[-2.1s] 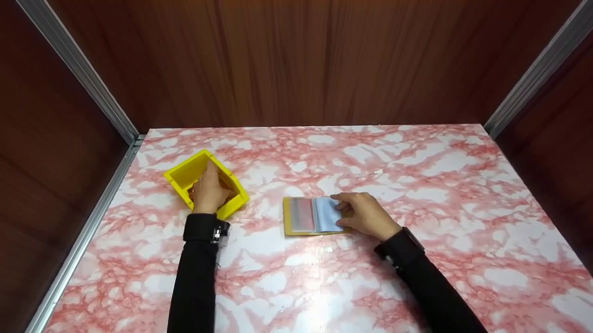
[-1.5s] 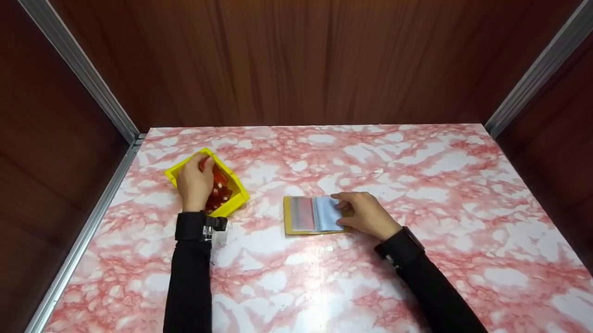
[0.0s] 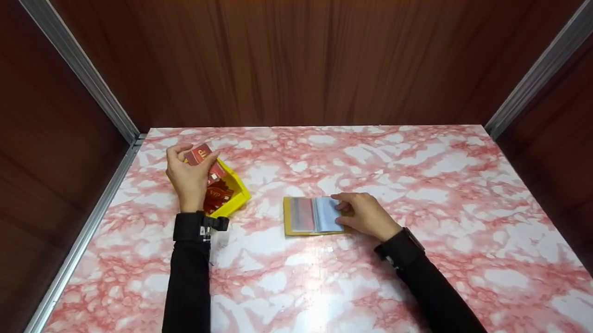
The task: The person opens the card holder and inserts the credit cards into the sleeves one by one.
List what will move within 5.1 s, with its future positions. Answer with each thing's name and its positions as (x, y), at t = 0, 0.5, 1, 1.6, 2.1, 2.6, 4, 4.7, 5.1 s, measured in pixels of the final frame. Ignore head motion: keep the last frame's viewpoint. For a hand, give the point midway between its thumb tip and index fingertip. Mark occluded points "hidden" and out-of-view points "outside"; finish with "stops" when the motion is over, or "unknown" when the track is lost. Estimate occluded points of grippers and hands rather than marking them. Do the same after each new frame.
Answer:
red VIP card: (204, 161) (216, 167) (247, 172) (295, 191) (313, 200) (330, 213) (359, 188) (341, 202) (338, 210)
left hand: (209, 145) (210, 150) (244, 153) (291, 169) (312, 176) (332, 188) (307, 216) (314, 217) (314, 217)
right hand: (338, 206) (338, 207) (338, 206) (336, 204) (337, 196) (336, 189) (371, 170) (348, 184) (343, 196)

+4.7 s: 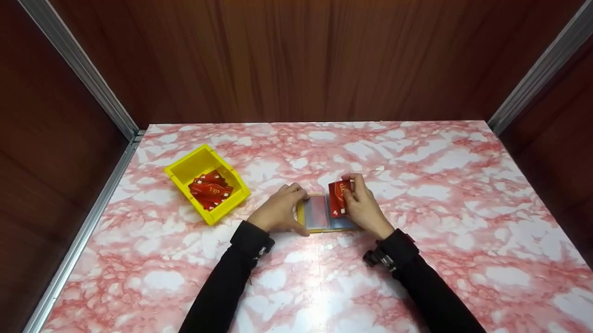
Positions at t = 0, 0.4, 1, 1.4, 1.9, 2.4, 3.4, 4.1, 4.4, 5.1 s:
red VIP card: (341, 199) (338, 207) (338, 210) (336, 211) (333, 213) (326, 213) (318, 213) stops
right hand: (348, 181) (343, 193) (346, 197) (342, 199) (341, 201) (335, 202) (330, 200) (331, 205) (342, 207) (356, 209)

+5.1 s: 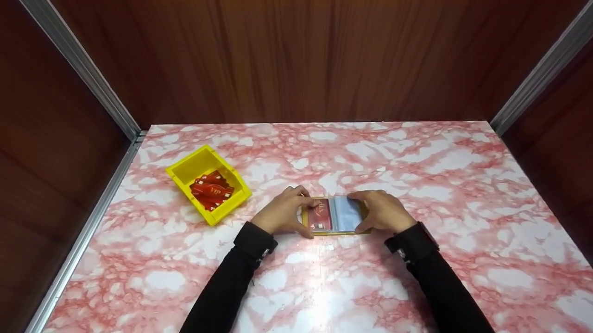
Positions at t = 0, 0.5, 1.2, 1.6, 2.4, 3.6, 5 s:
left hand: (321, 219) (319, 212) (211, 174) (223, 190) (226, 185) (230, 178) (217, 160)

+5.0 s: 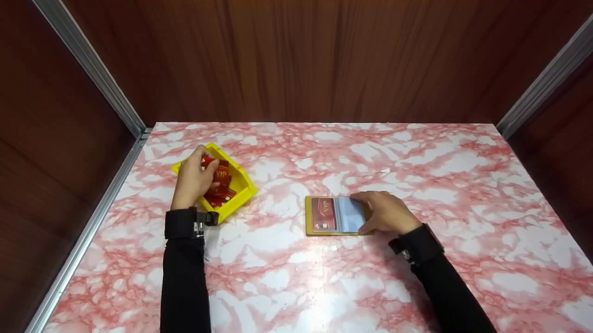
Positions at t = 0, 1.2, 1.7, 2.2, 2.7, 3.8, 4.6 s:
red VIP card: (215, 170) (206, 155) (201, 157) (204, 160) (211, 159) (310, 194) (332, 213)
left hand: (222, 159) (210, 142) (194, 139) (196, 145) (205, 143) (309, 180) (332, 198)

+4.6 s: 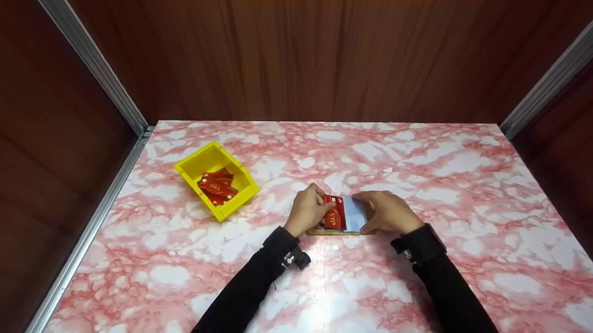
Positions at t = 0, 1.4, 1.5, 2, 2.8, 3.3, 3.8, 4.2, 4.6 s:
red VIP card: (334, 212) (341, 213) (343, 213) (349, 213) stops
left hand: (334, 197) (341, 202) (342, 203) (345, 210) stops
right hand: (362, 211) (362, 211) (361, 211) (361, 211) (360, 211) (354, 212) (352, 207) stops

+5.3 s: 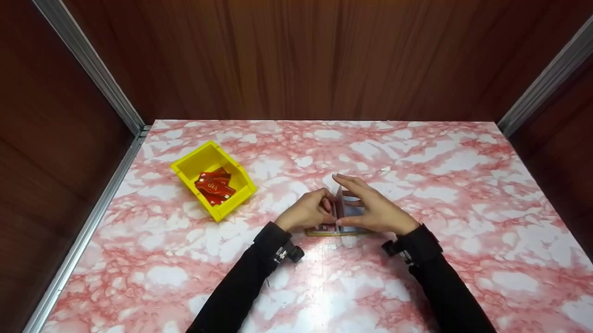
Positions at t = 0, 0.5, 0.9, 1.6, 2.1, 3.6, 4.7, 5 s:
red VIP card: (338, 208) (324, 212) stops
left hand: (340, 207) (325, 191) (321, 200) (322, 205) (321, 202) (231, 182) (214, 147) (212, 143)
right hand: (340, 196) (336, 202) (341, 213) (348, 213) (357, 213) stops

